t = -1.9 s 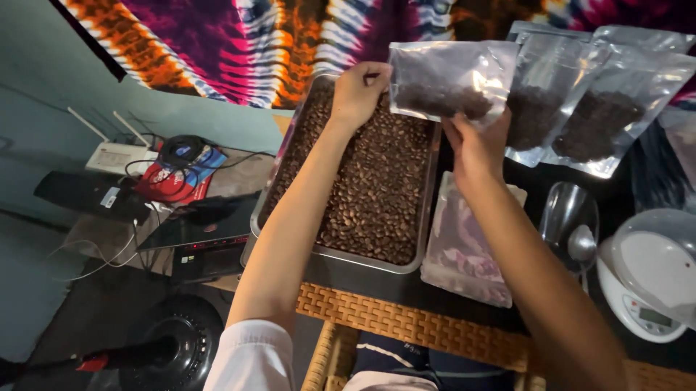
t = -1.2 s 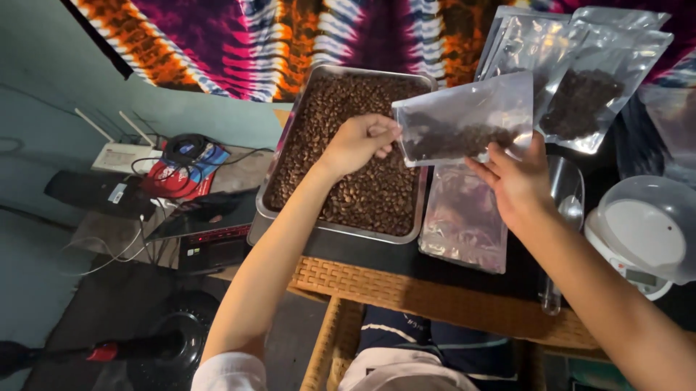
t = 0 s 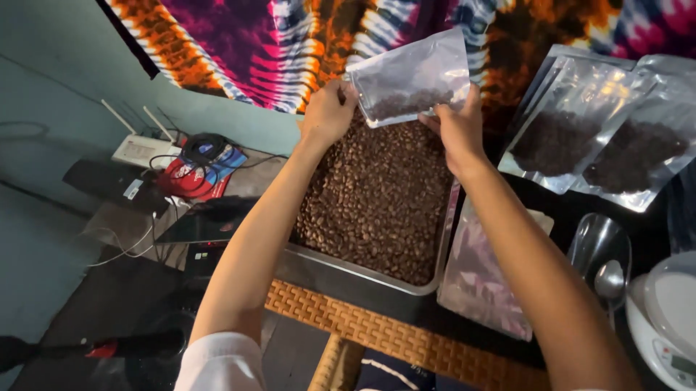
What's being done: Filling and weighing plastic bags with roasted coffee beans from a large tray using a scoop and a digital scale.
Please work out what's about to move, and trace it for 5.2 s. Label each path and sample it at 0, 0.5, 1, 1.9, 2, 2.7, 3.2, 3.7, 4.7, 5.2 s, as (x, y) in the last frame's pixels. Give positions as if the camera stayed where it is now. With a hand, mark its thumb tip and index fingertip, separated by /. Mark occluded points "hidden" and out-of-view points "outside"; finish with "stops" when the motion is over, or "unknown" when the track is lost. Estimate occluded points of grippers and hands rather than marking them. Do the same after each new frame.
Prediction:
clear silver zip pouch: (410, 78) (410, 57) (445, 59) (510, 211) (509, 235) (496, 265) stops
clear silver zip pouch: (563, 125) (563, 125) (563, 125) (563, 125) (563, 125) (563, 125) (563, 125) (561, 126) (476, 139) (478, 171)
left hand: (350, 95)/(350, 95) (357, 84)/(359, 85) (412, 130)/(417, 130) (464, 258)/(469, 213) (462, 265)/(468, 225) (514, 241)/(514, 234) (557, 212)/(558, 196) (560, 226)/(549, 181) (504, 156)/(470, 103) (429, 152)/(427, 134)
right hand: (438, 104)/(467, 77) (444, 76)/(455, 52) (506, 42)/(508, 29) (583, 197)/(580, 165) (565, 209)/(559, 180) (490, 278)/(483, 239) (577, 142)/(592, 132) (582, 139)/(594, 132) (504, 167)/(490, 166) (507, 186)/(495, 168)

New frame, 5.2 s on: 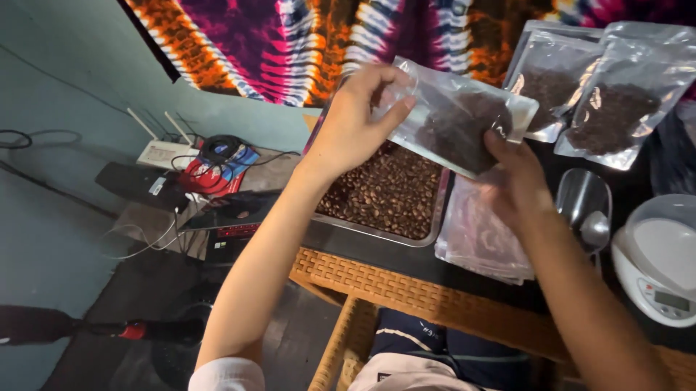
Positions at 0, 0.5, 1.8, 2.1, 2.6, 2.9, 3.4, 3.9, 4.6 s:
clear silver zip pouch: (457, 117) (413, 131) (410, 78) (409, 68) (445, 68) (480, 77) (501, 109) (475, 165) (404, 127)
left hand: (412, 99)/(411, 87) (358, 125)/(357, 118) (361, 74)/(357, 70) (364, 62)/(362, 57) (395, 61)/(392, 59) (426, 72)/(425, 66) (442, 104)/(439, 97) (407, 165)/(400, 165) (345, 136)/(342, 127)
right hand: (487, 136)/(479, 125) (438, 140)/(449, 122) (427, 92)/(437, 79) (428, 85)/(437, 73) (460, 91)/(472, 75) (496, 98)/(511, 84) (517, 129)/(532, 114) (506, 180)/(507, 164) (424, 139)/(433, 122)

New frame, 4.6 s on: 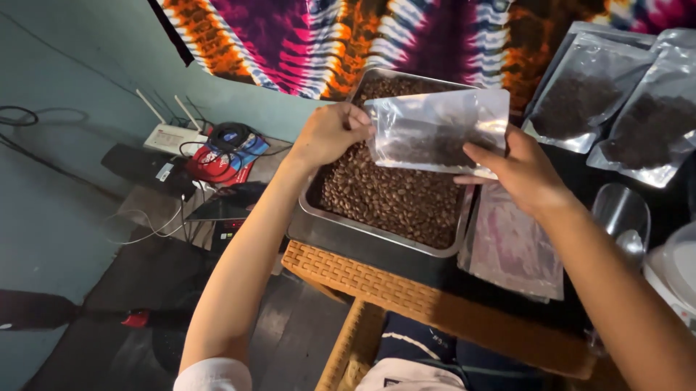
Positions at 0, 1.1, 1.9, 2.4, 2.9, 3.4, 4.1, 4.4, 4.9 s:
clear silver zip pouch: (438, 131) (502, 88) (463, 100) (538, 141) (520, 224) (510, 233) stops
clear silver zip pouch: (656, 119) (656, 119) (656, 119) (656, 119) (656, 119) (656, 119) (675, 115) (657, 111) (682, 78)
left hand: (370, 136)/(367, 126) (435, 108)/(428, 108) (414, 155)/(415, 155) (466, 193)/(459, 176) (508, 281)/(499, 233) (511, 288)/(523, 276) (629, 122)/(606, 100) (636, 126)/(612, 108) (638, 82)/(628, 73)
right hand: (460, 146)/(468, 127) (535, 93)/(538, 78) (537, 83)/(541, 61) (621, 106)/(641, 80) (535, 181)/(537, 165) (498, 196)/(514, 181) (670, 125)/outside (671, 130)/outside outside

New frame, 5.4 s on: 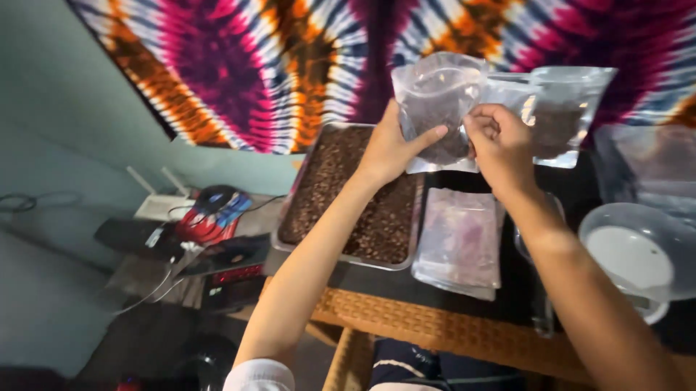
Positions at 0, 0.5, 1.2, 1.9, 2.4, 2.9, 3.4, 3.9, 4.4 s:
clear silver zip pouch: (439, 112) (384, 111) (383, 167) (372, 161) (370, 141) (410, 126) (440, 145) (429, 176) (382, 182)
left hand: (450, 125)/(415, 96) (388, 116)/(374, 108) (333, 156)/(333, 154) (325, 168)/(318, 158) (326, 143)/(318, 141) (365, 122)/(358, 122) (390, 148)/(387, 142) (376, 183)/(372, 176) (333, 193)/(330, 186)
right hand: (469, 116)/(472, 112) (418, 150)/(411, 128) (407, 166)/(417, 156) (398, 165)/(406, 145) (390, 149)/(399, 133) (427, 138)/(435, 124) (455, 156)/(461, 144) (448, 186)/(453, 176) (402, 190)/(413, 173)

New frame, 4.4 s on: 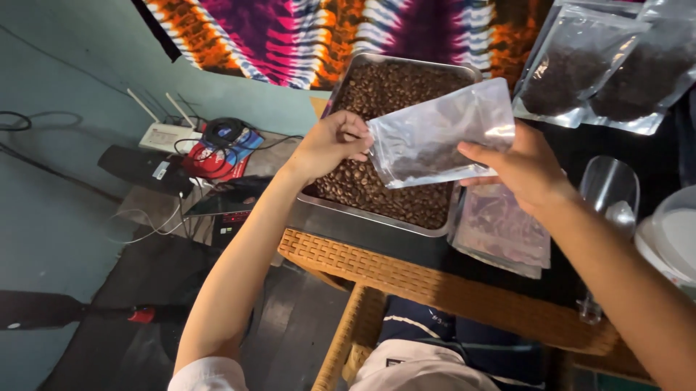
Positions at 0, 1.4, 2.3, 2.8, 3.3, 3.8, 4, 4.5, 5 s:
clear silver zip pouch: (440, 135) (456, 35) (510, 182) (502, 207) (504, 217) stops
left hand: (370, 141)/(366, 132) (399, 85)/(390, 78) (477, 217)/(456, 195) (509, 267)/(510, 256) (527, 284)/(533, 258) (548, 112)/(515, 82) (551, 79)/(523, 63) (534, 85)/(530, 77) (518, 80)/(519, 72)
right hand: (459, 146)/(472, 125) outside (569, 142)/(561, 118) (493, 165)/(501, 160) (522, 139)/(525, 127) (569, 85)/(588, 84) (566, 87)/(590, 84) (567, 86)/(602, 77) (588, 79)/(604, 70)

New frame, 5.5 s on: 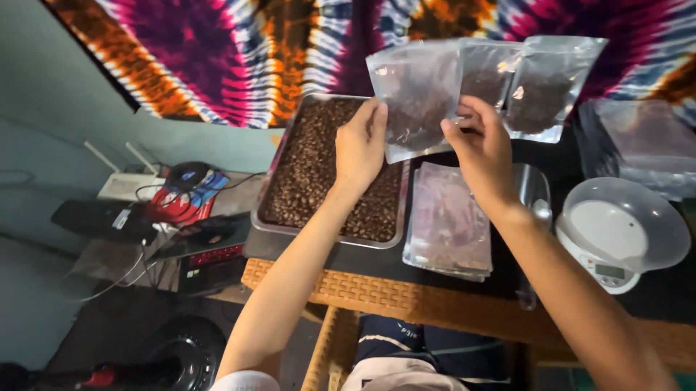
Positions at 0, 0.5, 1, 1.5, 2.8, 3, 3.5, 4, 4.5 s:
smaller clear silver zip pouch: (416, 100) (416, 88) (394, 131) (349, 154) (375, 99) (387, 93) (418, 101) (400, 132) (349, 131)
left hand: (382, 108)/(384, 96) (375, 105)/(352, 75) (346, 117)/(340, 98) (306, 164)/(297, 129) (329, 106)/(329, 80) (341, 99)/(341, 74) (374, 117)/(368, 94) (356, 157)/(349, 139) (321, 174)/(307, 162)
right hand: (443, 122)/(467, 101) (432, 115)/(437, 100) (411, 152)/(416, 133) (369, 175)/(374, 147) (397, 116)/(404, 89) (407, 109)/(415, 85) (441, 110)/(450, 83) (428, 131)/(434, 105) (379, 122)/(383, 94)

